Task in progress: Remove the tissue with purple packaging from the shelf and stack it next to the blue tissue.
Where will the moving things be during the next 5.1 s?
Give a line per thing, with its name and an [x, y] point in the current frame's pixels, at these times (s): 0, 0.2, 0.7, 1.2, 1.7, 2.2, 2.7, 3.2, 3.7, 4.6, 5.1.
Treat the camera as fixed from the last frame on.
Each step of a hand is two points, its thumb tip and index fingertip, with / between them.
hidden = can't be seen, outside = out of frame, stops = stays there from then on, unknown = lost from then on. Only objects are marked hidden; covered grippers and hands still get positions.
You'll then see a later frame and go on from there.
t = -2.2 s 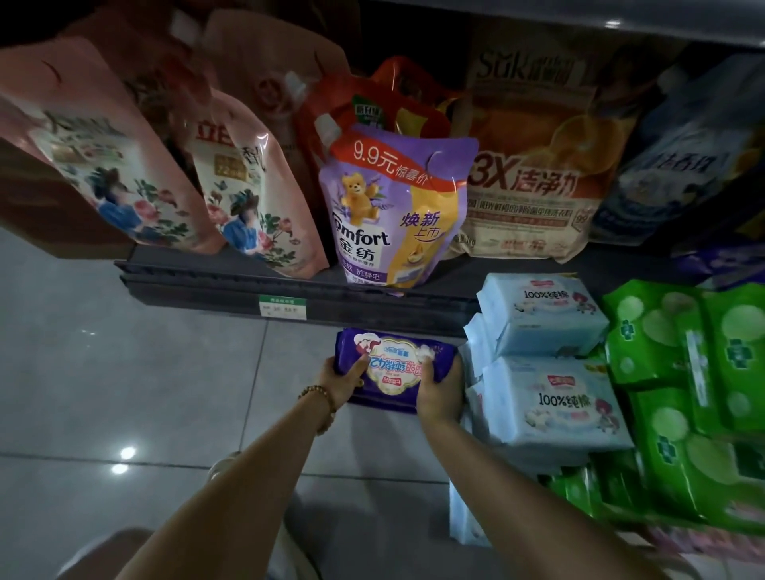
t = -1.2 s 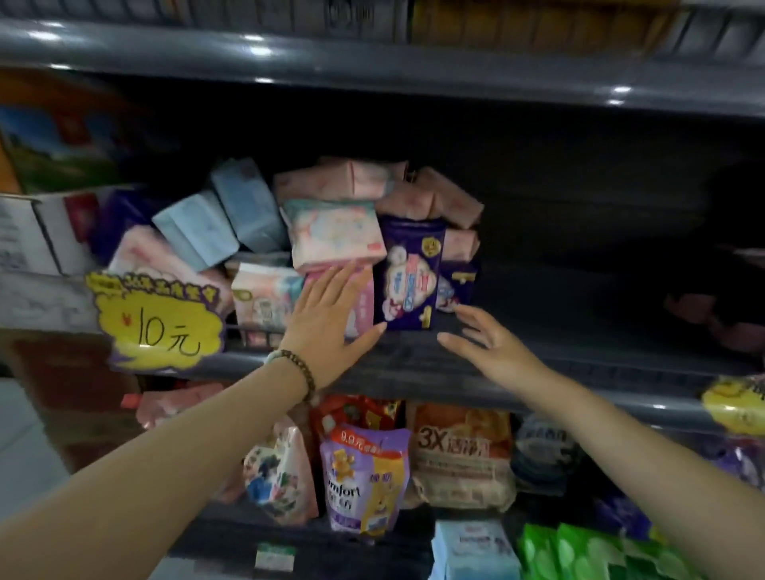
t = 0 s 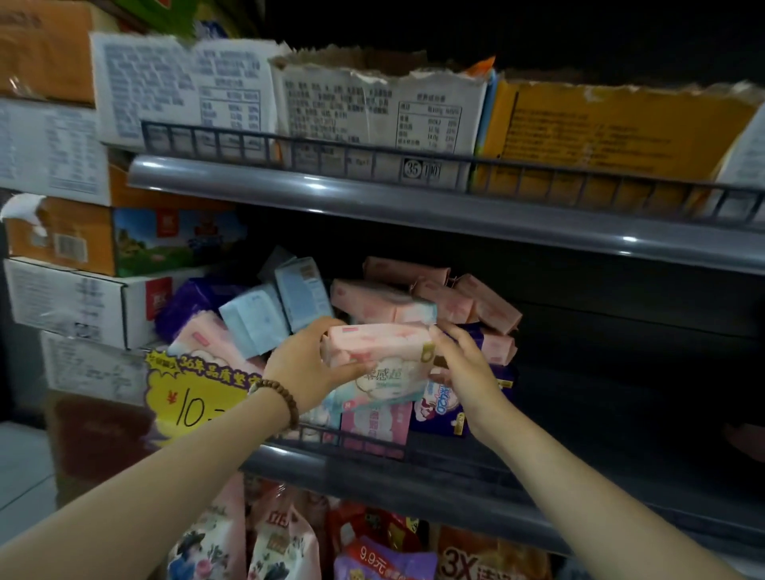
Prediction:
pink and teal tissue pack: [379, 361] [355, 363] [321, 347] [288, 336] [304, 375] [193, 552] outside outside stops
pink and teal tissue pack: [382, 304] [382, 304] [359, 298] [373, 288] [425, 374] outside outside outside outside hidden hidden
square pink tissue pack: [377, 427] [377, 427] [377, 427] [377, 427] [377, 427] [377, 427] [377, 427] [377, 427] [377, 427] [377, 427] [378, 405]
left hand: [373, 361]/[348, 328] [340, 341]/[326, 343] [300, 318]/[290, 323] [261, 308]/[258, 320] [262, 336]/[278, 358] [143, 511]/[182, 537] outside outside outside [304, 447]/[291, 394] [360, 441]/[340, 378]
right hand: [428, 329]/[429, 319] [420, 327]/[435, 307] [389, 342]/[379, 303] [382, 303]/[402, 291] [411, 356]/[418, 359] [241, 522]/[272, 502] outside outside outside [370, 439]/[403, 383] [375, 405]/[394, 387]

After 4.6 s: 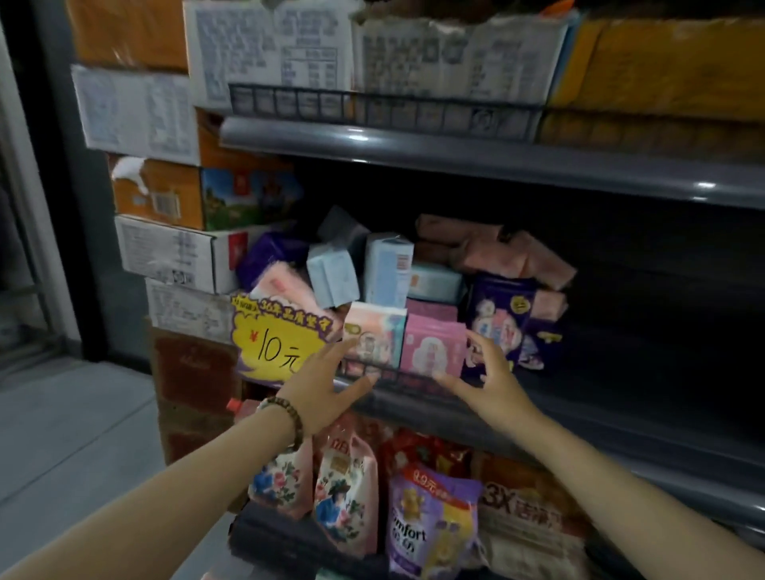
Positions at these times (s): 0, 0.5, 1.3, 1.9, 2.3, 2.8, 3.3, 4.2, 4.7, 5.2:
square pink tissue pack: [432, 352] [434, 348] [390, 387] [391, 385] [392, 411] outside outside hidden hidden outside
square pink tissue pack: [432, 311] [432, 311] [430, 333] [429, 331] [485, 343] [449, 556] outside outside outside outside
left hand: [377, 374]/[361, 333] [421, 374]/[401, 322] [387, 363]/[365, 346] [386, 360]/[364, 348] [382, 379]/[354, 372] [360, 516]/[346, 519] [310, 534]/[330, 555] outside outside [285, 558]/[272, 524]
right hand: [433, 372]/[460, 328] [433, 347]/[449, 333] [426, 340]/[447, 321] [405, 343]/[438, 328] [503, 330]/[506, 331] [475, 543]/[481, 519] outside outside outside outside/[362, 542]

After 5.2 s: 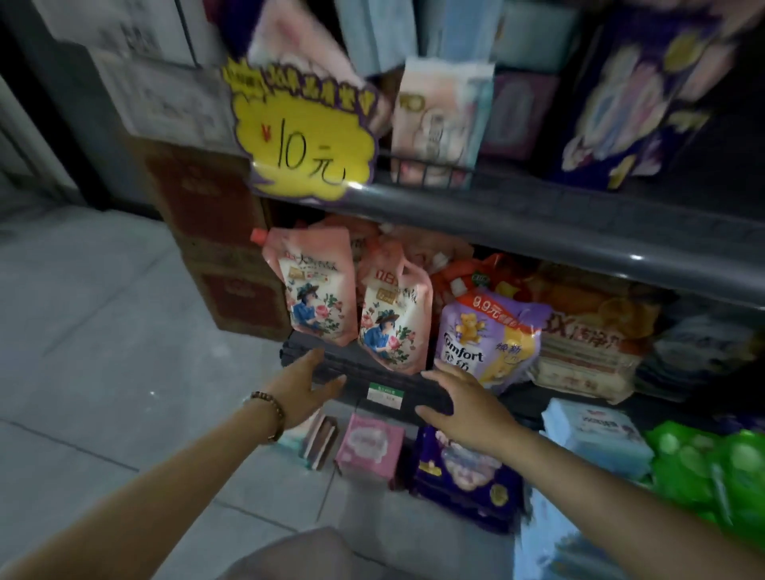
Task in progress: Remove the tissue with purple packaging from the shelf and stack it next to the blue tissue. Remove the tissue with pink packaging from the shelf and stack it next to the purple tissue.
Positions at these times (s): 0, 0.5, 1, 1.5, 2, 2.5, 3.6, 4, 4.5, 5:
purple 420 tissue pack: [628, 102] [628, 102] [631, 101] [606, 115] [695, 66] [605, 244] [519, 452] [474, 472] [478, 471] [486, 485]
purple 420 tissue pack: [669, 141] [669, 141] [669, 141] [668, 147] outside outside [527, 403] [475, 432] [481, 433] [495, 440]
left hand: [344, 378]/[323, 350] [516, 176]/[487, 102] [627, 122]/[593, 87] [625, 124]/[556, 102] [764, 6]/[613, 66] [601, 218]/[481, 228] [519, 360]/[482, 376] [461, 399]/[454, 423] [460, 408]/[446, 416] [457, 372]/[433, 358]
right hand: [413, 403]/[421, 364] [584, 202]/[603, 126] [707, 104]/[736, 115] [648, 128]/[645, 129] outside outside [562, 386]/[545, 388] [501, 415]/[506, 425] [518, 422]/[542, 419] [534, 430]/[546, 388]

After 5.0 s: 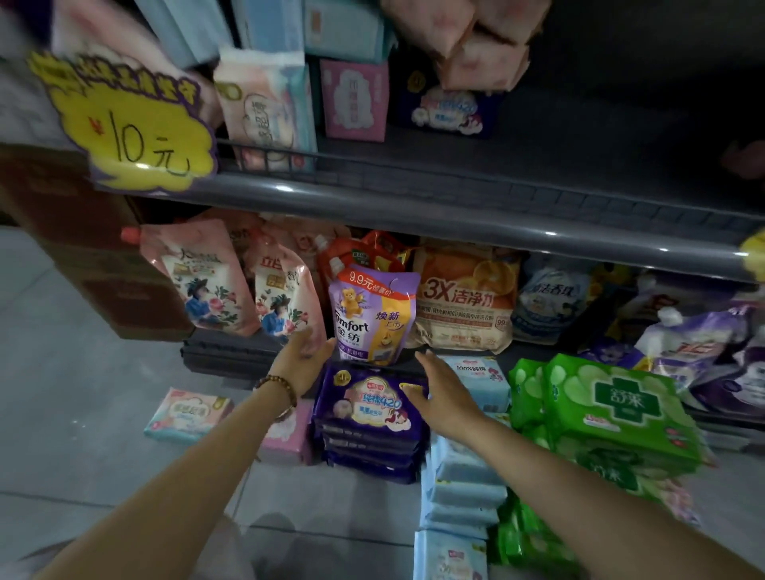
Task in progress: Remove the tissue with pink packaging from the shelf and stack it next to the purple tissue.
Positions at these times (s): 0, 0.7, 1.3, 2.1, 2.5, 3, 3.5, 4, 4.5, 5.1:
pink and teal tissue pack: [514, 14] [514, 14] [493, 1] [544, 44] [613, 25] [555, 160] [480, 165] [407, 215] [227, 330] [167, 370]
pink and teal tissue pack: [482, 65] [482, 65] [485, 80] [513, 139] [533, 148] [445, 277] [338, 276] [294, 298] [178, 330] [165, 404]
pink and teal tissue pack: [430, 22] [430, 22] [422, 17] [404, 134] stops
left hand: [332, 342]/[316, 333] [414, 146]/[372, 86] [471, 45]/outside [502, 53]/[522, 92] [559, 4]/[527, 95] [415, 157]/[491, 211] [333, 229]/[371, 242] [266, 258]/[310, 272] [143, 285]/[237, 315] [152, 351]/[161, 368]
right hand: [401, 382]/[416, 345] [505, 164]/[528, 128] outside/[495, 41] [554, 91]/[539, 93] [615, 87]/[588, 107] [500, 281]/[557, 120] [546, 136]/[438, 220] [444, 242]/[412, 264] [280, 307]/[268, 322] [191, 368]/[202, 374]

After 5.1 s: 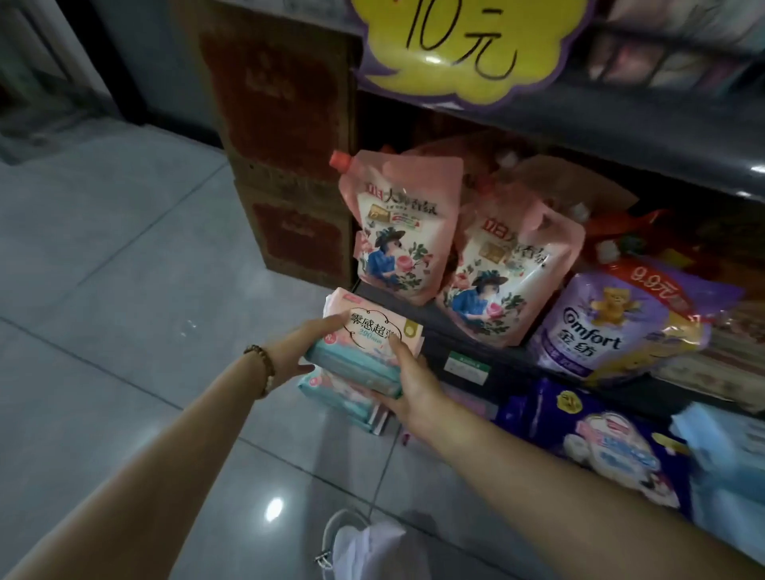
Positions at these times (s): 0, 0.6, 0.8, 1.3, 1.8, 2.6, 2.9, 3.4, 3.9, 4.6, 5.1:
pink and teal tissue pack: [367, 340] [353, 354] stops
pink and teal tissue pack: [356, 378] [338, 381] [341, 382] [373, 437] hidden hidden hidden hidden hidden hidden hidden
pink and teal tissue pack: outside outside outside outside outside outside outside outside outside outside [411, 352]
pink and teal tissue pack: outside outside outside outside outside outside outside hidden outside outside [392, 238]
left hand: [354, 312]/[347, 330] [322, 323]/[323, 332] [310, 317]/[302, 327] [479, 244]/[424, 197] outside outside outside outside outside unknown
right hand: [382, 339]/[384, 344] [363, 354]/[370, 361] [379, 341]/[404, 344] [651, 285]/[659, 197] outside outside outside unknown

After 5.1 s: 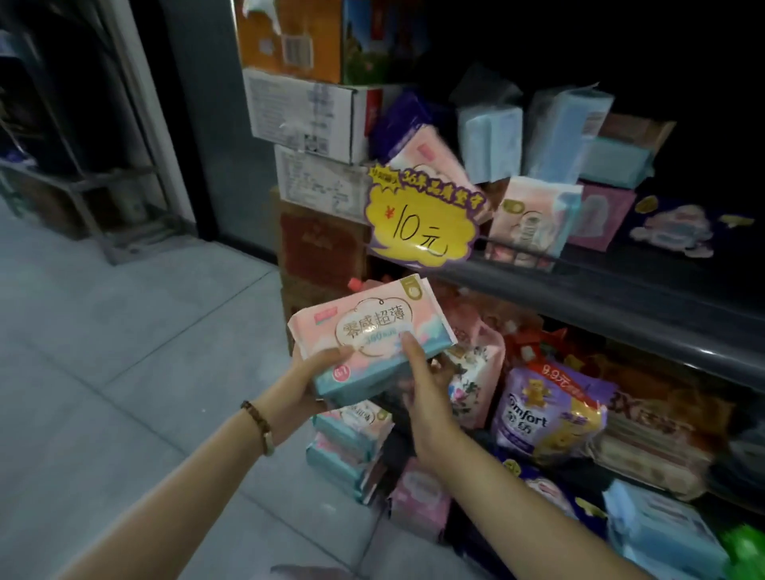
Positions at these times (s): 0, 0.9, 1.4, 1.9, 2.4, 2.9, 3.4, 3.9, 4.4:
pink and teal tissue pack: [377, 385] [310, 516] [312, 525] [312, 518] hidden hidden hidden hidden hidden
pink and teal tissue pack: [372, 332] [323, 481] [321, 491] [326, 479] [326, 479] hidden hidden hidden hidden
small pink, white and teal tissue pack: [533, 222] [533, 222] [533, 222] [533, 222] [533, 222] [533, 222] [551, 224] [750, 247] outside
light blue tissue pack: [490, 143] [490, 143] [490, 143] [490, 143] [490, 143] [490, 143] [515, 133] [619, 173] [624, 227]
left hand: [355, 357]/[351, 338] [306, 458]/[309, 475] [302, 468]/[302, 480] [326, 419]/[310, 396] [516, 315]/[491, 271] [541, 182]/[492, 143] [556, 129]/[525, 108] [647, 186]/[621, 127] [753, 170]/[707, 181]
right hand: [396, 336]/[415, 340] [334, 495]/[326, 498] [334, 514]/[338, 513] [398, 482]/[406, 441] [621, 363]/[619, 319] [607, 224]/[633, 194] [547, 210]/[572, 182] [763, 213]/outside outside

